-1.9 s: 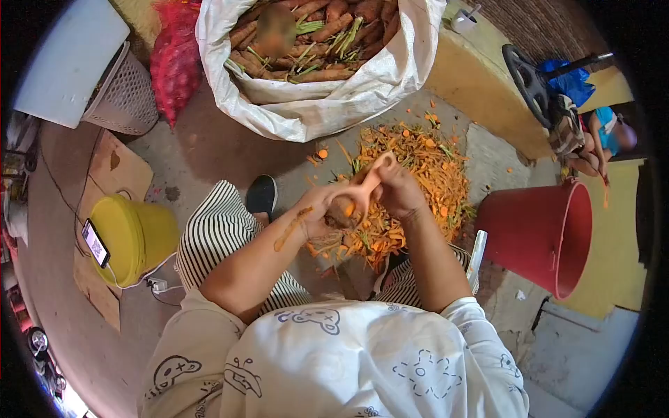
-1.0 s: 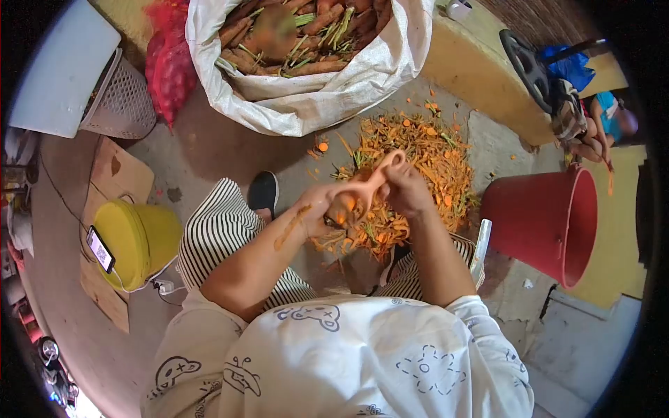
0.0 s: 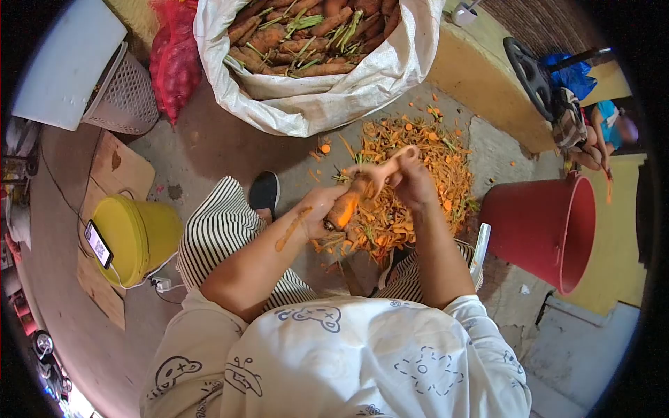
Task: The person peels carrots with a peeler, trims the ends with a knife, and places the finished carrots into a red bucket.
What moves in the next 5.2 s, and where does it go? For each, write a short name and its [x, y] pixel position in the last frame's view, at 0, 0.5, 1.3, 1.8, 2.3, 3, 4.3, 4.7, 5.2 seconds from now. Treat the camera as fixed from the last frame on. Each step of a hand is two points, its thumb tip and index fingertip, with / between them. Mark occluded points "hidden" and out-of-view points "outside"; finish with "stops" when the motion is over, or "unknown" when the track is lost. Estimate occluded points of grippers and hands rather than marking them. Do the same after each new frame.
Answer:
pink Y-shaped peeler: [380, 172] [382, 168] [370, 192] [363, 193] [361, 195] [408, 155] [407, 160] [411, 189] [330, 243]
stubby tapered carrot: [348, 203] [347, 203] [347, 201] [345, 204] [344, 206] [346, 201] [346, 209] [332, 191] [312, 244]
left hand: [349, 181]/[363, 192] [350, 181]/[364, 189] [348, 178]/[362, 177] [345, 185]/[359, 190] [346, 179]/[359, 185] [346, 182]/[359, 188] [348, 192]/[360, 197] [340, 201]/[333, 186] [336, 242]/[333, 225]
right hand: [401, 156]/[398, 155] [404, 151]/[397, 152] [397, 162]/[388, 167] [385, 173]/[377, 172] [381, 175]/[374, 176] [422, 145]/[418, 144] [422, 152]/[417, 154] [426, 187]/[421, 188] [431, 283]/[449, 251]

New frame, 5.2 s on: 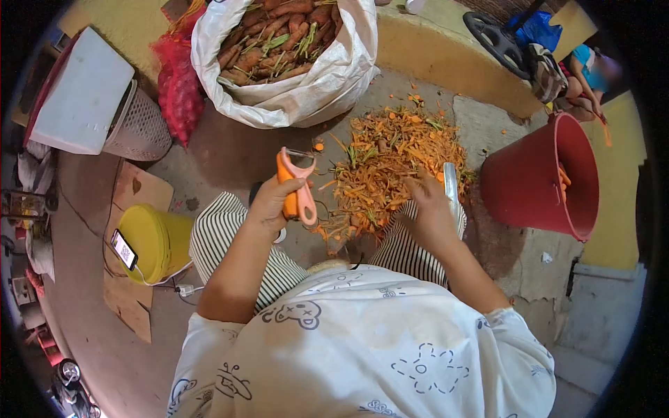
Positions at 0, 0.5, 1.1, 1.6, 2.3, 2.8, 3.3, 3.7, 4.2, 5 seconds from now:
pink Y-shaped peeler: [301, 184] [319, 206] [329, 214] [310, 204] [314, 174] [311, 171] [297, 167] hidden hidden [315, 190]
large black-handled knife: [452, 192] [463, 240] [459, 249] [344, 167] [350, 140] [324, 153] [316, 156] [320, 147] [317, 148] [320, 157]
stubby tapered carrot: [287, 186] [304, 208] [312, 212] [296, 199] [317, 177] [320, 182] [311, 174] [312, 175] [316, 178] [311, 175]
left hand: [303, 179]/[304, 172] [321, 201]/[322, 194] [332, 209]/[332, 199] [314, 204]/[316, 191] [324, 190]/[328, 173] [325, 197]/[326, 186] [319, 182]/[317, 179] [304, 155]/[315, 162] [308, 163]/[323, 168] [301, 167]/[316, 172]
right hand: [403, 214]/[409, 178] [455, 250]/[476, 234] [451, 256]/[462, 237] [338, 177]/[343, 172] [334, 162]/[349, 149] [329, 184]/[334, 164] [320, 176]/[331, 174] [315, 191]/[338, 162] [314, 187]/[340, 165] [317, 173]/[336, 177]

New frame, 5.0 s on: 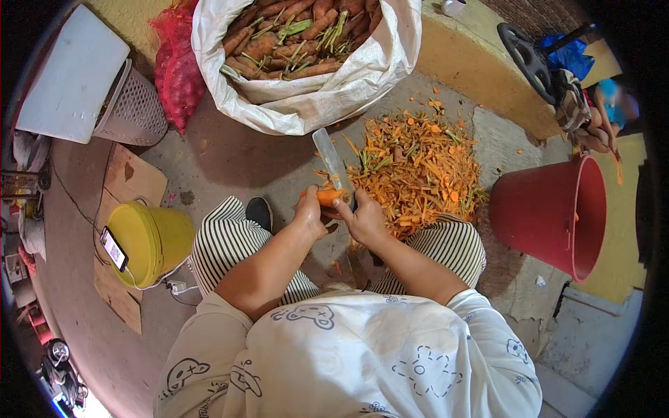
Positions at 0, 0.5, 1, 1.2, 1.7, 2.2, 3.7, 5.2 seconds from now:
pink Y-shaped peeler: [329, 214] [312, 201] [331, 190] [315, 176] [322, 52] [281, 35] [366, 171] [407, 145]
large black-handled knife: [341, 183] [363, 233] [502, 211] [575, 199] [480, 260] [482, 265] [475, 241] [475, 241]
stubby tapered carrot: [326, 196] [325, 193] [492, 159] [590, 185] hidden hidden hidden hidden
long carrot with green stalks: [315, 69] [315, 69] [315, 69] [315, 69] [318, 69] [311, 45] [325, 196] [331, 194]
left hand: [315, 186]/[331, 192] [324, 179]/[329, 188] [354, 193]/[344, 207] [333, 184]/[330, 186] [322, 80]/[318, 61] [304, 63]/[295, 37] [331, 175]/[346, 183] [329, 175]/[349, 186]
right hand: [336, 202]/[355, 204] [347, 194]/[347, 202] [511, 177]/[505, 177] [594, 199]/[586, 193] [461, 286]/[486, 279] [476, 246]/[487, 246] [408, 154]/[398, 154] [433, 131]/[429, 132]

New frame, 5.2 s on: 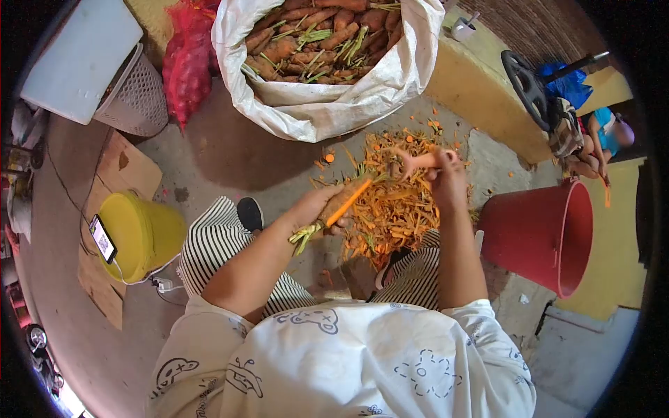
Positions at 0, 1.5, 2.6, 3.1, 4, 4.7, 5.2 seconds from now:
pink Y-shaped peeler: [416, 162] [380, 184] [356, 204] [352, 205] [404, 168] [352, 214] [356, 212]
long carrot with green stalks: [344, 203] [332, 205] [332, 216] [330, 217] [336, 208] stops
right hand: [442, 151]/[437, 151] [409, 163]/[405, 164] [379, 177]/[373, 179] [373, 180]/[367, 182] [428, 154]/[424, 157] [374, 184]/[370, 190] [379, 182]/[372, 184]

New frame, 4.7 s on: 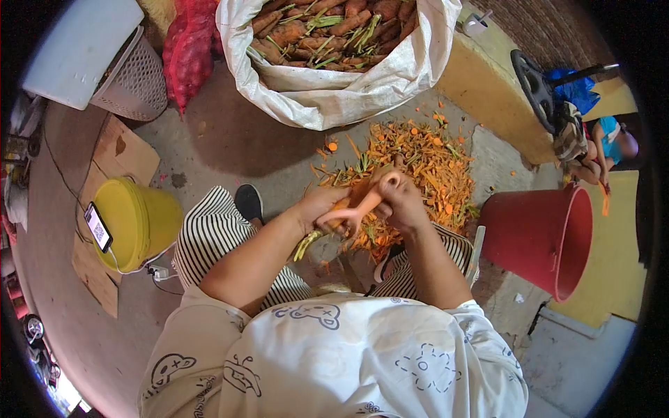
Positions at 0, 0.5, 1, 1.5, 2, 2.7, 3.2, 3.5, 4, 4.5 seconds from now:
pink Y-shaped peeler: [361, 209] [365, 206] [359, 211] [364, 210] [400, 170] [413, 195] [426, 194] [444, 189] [435, 181] [421, 208]
long carrot with green stalks: [343, 206] [345, 203] [345, 199] [345, 202] [346, 208] [361, 219] [366, 223] [372, 213] [375, 199] [391, 222]
left hand: [350, 184]/[362, 194] [351, 185]/[361, 196] [350, 179]/[364, 191] [351, 182]/[360, 191] [354, 188]/[360, 199] [361, 231]/[367, 207] [360, 233]/[371, 217] [367, 226]/[371, 205] [380, 217]/[374, 200] [398, 214]/[406, 214]
right hand: [385, 179]/[380, 184] [390, 177]/[382, 178] [384, 175]/[378, 178] [388, 178]/[381, 180] [424, 148]/[417, 153] [434, 176]/[430, 183] [448, 180]/[443, 186] [474, 177]/[466, 180] [461, 172]/[455, 177] [423, 218]/[432, 209]

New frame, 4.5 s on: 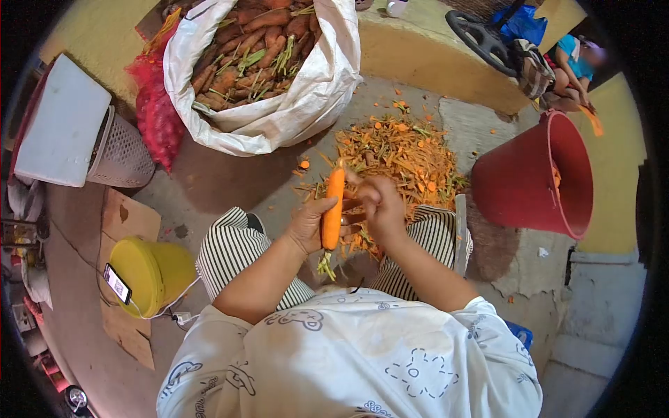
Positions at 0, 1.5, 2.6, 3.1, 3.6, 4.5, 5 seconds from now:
pink Y-shaped peeler: [358, 186] [316, 179] hidden hidden hidden [262, 117] [196, 68]
large black-handled knife: [461, 230] [333, 181] [329, 177] [312, 185] [318, 182] [522, 170] [515, 220]
long carrot with green stalks: [333, 207] [322, 207] [302, 196] [306, 197] [303, 194] [515, 117] hidden
left hand: [334, 198]/[349, 196] [327, 217]/[330, 204] [296, 178]/[306, 189] [295, 180]/[309, 186] [292, 185]/[303, 188] [290, 131]/[280, 130] [199, 82]/[193, 81]
right hand: [363, 194]/[369, 183] [330, 192]/[336, 198] [326, 198]/[347, 180] [319, 204]/[330, 184] [310, 198]/[328, 193] [527, 141]/[520, 141] [512, 181]/[510, 185]

